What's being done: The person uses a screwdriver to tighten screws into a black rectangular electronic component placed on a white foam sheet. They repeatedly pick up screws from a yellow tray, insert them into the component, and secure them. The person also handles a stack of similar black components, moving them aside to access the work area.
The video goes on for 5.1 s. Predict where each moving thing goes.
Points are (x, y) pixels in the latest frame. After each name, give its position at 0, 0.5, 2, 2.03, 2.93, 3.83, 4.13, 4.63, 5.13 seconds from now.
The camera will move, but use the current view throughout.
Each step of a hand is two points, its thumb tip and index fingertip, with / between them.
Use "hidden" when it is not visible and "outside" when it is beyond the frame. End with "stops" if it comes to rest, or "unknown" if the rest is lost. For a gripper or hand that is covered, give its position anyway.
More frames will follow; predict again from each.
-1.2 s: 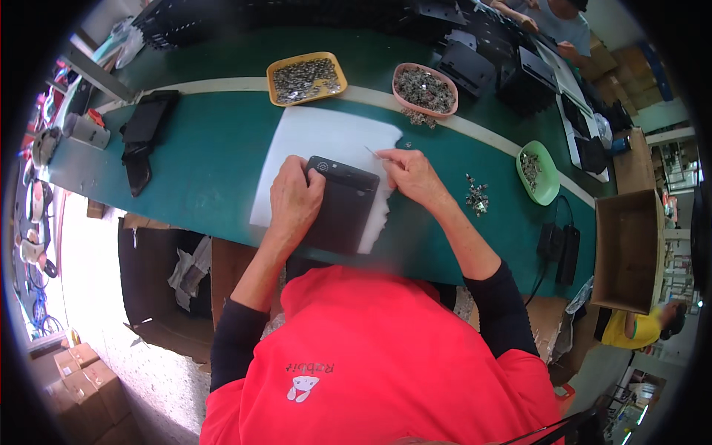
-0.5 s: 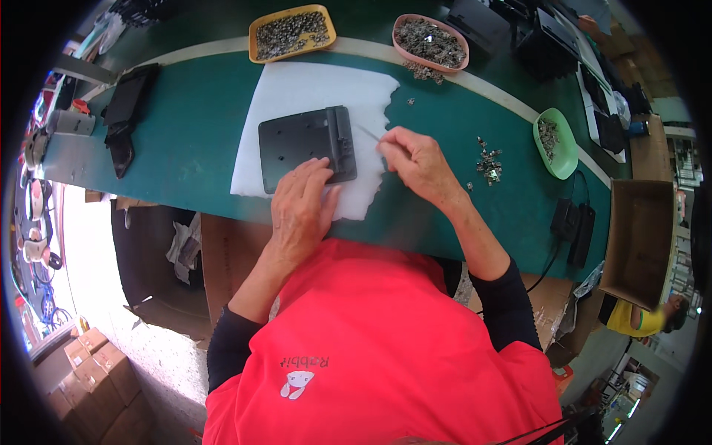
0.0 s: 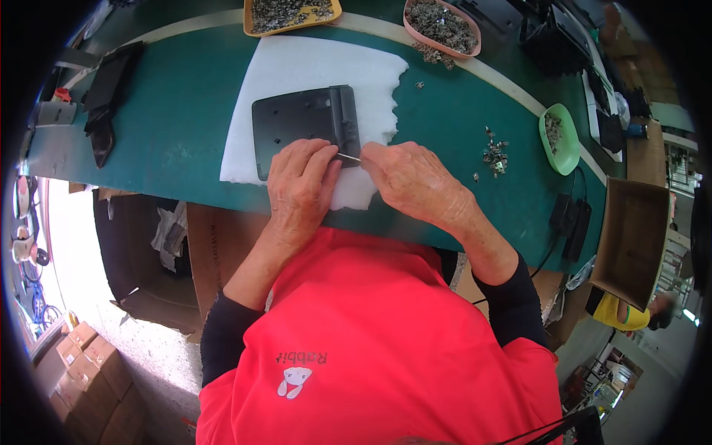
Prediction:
black rectangular hinged component: (305, 131) (305, 131) (307, 132) (308, 131) (309, 132) (307, 132) (300, 131) (372, 80) (485, 7)
yellow-handled screwdriver: (370, 162) (368, 163) (390, 145) (389, 144) (390, 59) (390, 64) (393, 98) (420, 126) (440, 121)
left hand: (331, 163)/(332, 148) (332, 163)/(332, 154) (349, 170)/(342, 132) (350, 170)/(343, 132) (362, 167)/(356, 118) (363, 162)/(349, 120) (356, 150)/(341, 117) (374, 146)/(386, 103) (449, 31)/(479, 16)
right hand: (372, 165)/(377, 167) (381, 172)/(377, 170) (359, 140)/(360, 116) (358, 138)/(358, 114) (356, 71)/(360, 76) (358, 76)/(358, 79) (373, 102)/(366, 101) (387, 111)/(387, 132) (421, 113)/(409, 121)

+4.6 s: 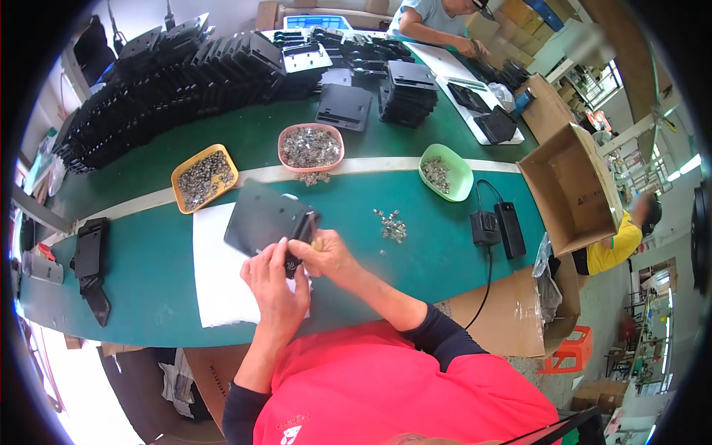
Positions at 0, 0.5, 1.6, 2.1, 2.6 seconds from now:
black rectangular hinged component: (270, 226) (328, 116) (340, 106) stops
yellow-handled screwdriver: (317, 241) (336, 227) (345, 245) (357, 225) (404, 209)
second black rectangular component: (90, 248) (90, 248) (90, 248) (90, 242) (89, 228)
left hand: (294, 270)/(283, 240) (312, 153)/(325, 128) (205, 149)/(198, 142) (90, 254)/(75, 254) (101, 236)/(82, 223)
right hand: (290, 243)/(298, 256) (318, 229)/(315, 238) (331, 237)/(319, 235) (348, 218)/(335, 222) (393, 214)/(394, 212)

